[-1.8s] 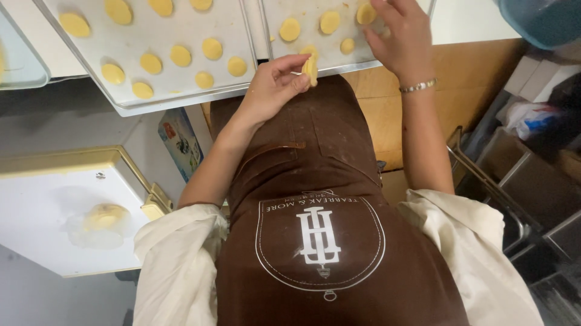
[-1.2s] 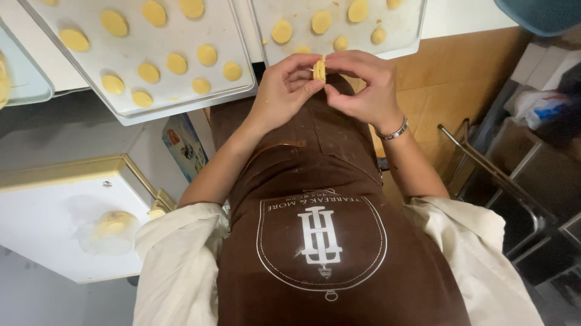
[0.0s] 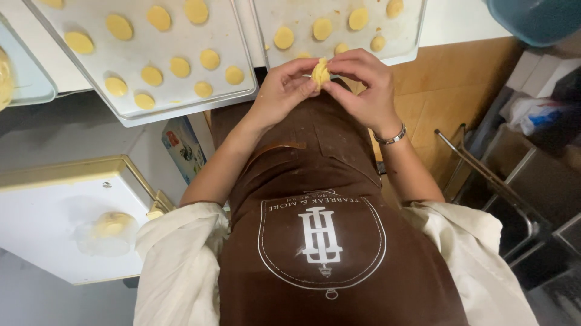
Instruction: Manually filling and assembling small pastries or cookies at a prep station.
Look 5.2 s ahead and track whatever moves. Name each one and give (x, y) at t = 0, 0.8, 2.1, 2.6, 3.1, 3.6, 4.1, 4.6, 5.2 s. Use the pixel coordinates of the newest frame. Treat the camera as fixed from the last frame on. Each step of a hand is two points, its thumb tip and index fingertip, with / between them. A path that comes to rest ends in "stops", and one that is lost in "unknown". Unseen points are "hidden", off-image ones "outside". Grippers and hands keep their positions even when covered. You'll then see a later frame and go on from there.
stack of yellow dough slices: (320, 72) (94, 41) outside outside (199, 18) (291, 33) (306, 39) (317, 47) (321, 49)
left hand: (314, 83)/(321, 61) (106, 48)/(96, 23) outside outside (203, 35)/(207, 1) (292, 49)/(294, 22) (306, 55)/(307, 28) (310, 67)/(309, 34) (314, 68)/(309, 36)
right hand: (326, 86)/(329, 67) (85, 40)/(64, 26) unknown

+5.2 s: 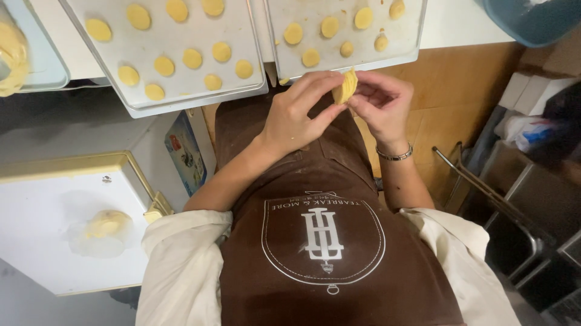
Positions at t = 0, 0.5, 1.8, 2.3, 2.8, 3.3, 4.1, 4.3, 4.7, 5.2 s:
stack of yellow dough slices: (346, 87) (333, 92) (327, 95) (328, 96) (329, 99) (328, 101) (326, 103) (324, 99) (277, 84) (81, 56)
round yellow dough slice: hidden hidden hidden hidden hidden hidden hidden (331, 98) (215, 70) (61, 31)
left hand: (340, 105)/(339, 76) (323, 90)/(330, 80) (327, 108)/(332, 76) (327, 109)/(332, 77) (328, 113)/(331, 83) (326, 113)/(332, 85) (321, 113)/(329, 87) (322, 111)/(328, 83) (282, 95)/(281, 66) (86, 64)/(66, 39)
right hand: (352, 98)/(355, 74) (347, 92)/(345, 73) (331, 108)/(334, 86) (335, 107)/(338, 85) (334, 110)/(337, 87) (334, 111)/(337, 89) (340, 114)/(338, 90) (340, 110)/(339, 87) (287, 97)/(282, 76) (73, 43)/(57, 26)

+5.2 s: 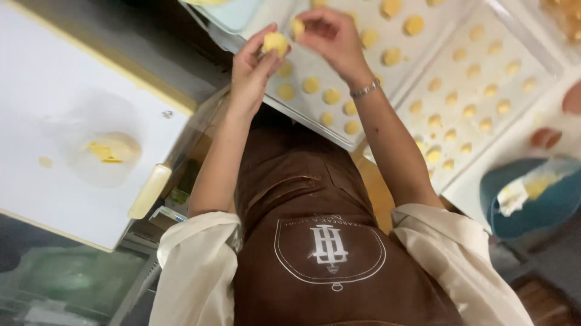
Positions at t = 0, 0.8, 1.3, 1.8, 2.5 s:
stack of yellow dough slices: (275, 43) outside outside outside outside
left hand: (277, 52)/(275, 26) (233, 4)/outside (238, 1)/outside outside outside
right hand: (297, 41)/(296, 23) (234, 5)/outside outside outside outside

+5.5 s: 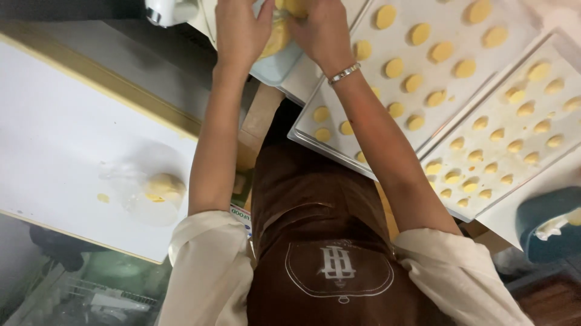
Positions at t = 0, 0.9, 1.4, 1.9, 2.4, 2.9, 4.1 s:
stack of yellow dough slices: (292, 5) (272, 20) (290, 34) (378, 63) (437, 74) (414, 67) (383, 49)
left hand: outside (274, 26)/(281, 7) (287, 48)/(294, 19) (369, 75)/(384, 49) (424, 84)/(440, 62) (402, 76)/(415, 55) (375, 61)/(382, 39)
right hand: (290, 18)/(299, 2) (276, 34)/(276, 13) (295, 47)/(294, 22) (377, 74)/(393, 52) (436, 85)/(458, 66) (413, 76)/(433, 54) (391, 63)/(397, 38)

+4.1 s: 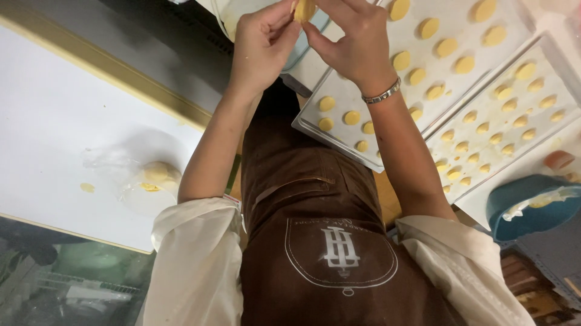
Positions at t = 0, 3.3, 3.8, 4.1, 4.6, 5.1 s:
stack of yellow dough slices: (304, 9) outside outside outside outside outside
left hand: (299, 23)/outside outside outside/(295, 3) outside outside outside

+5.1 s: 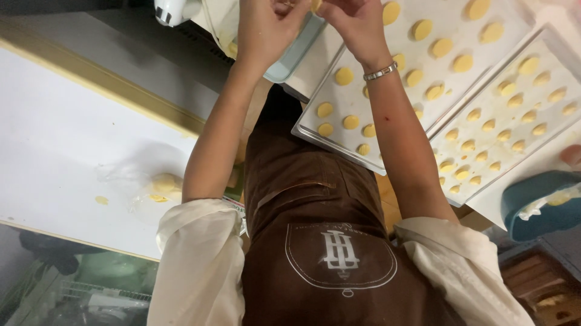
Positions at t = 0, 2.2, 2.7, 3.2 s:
stack of yellow dough slices: (316, 5) (305, 9) (306, 11) hidden
left hand: outside/(297, 10) (302, 16)/(299, 14) (305, 16)/(300, 17) outside/(291, 1)
right hand: (325, 7)/(326, 4) (313, 26)/(321, 6) unknown

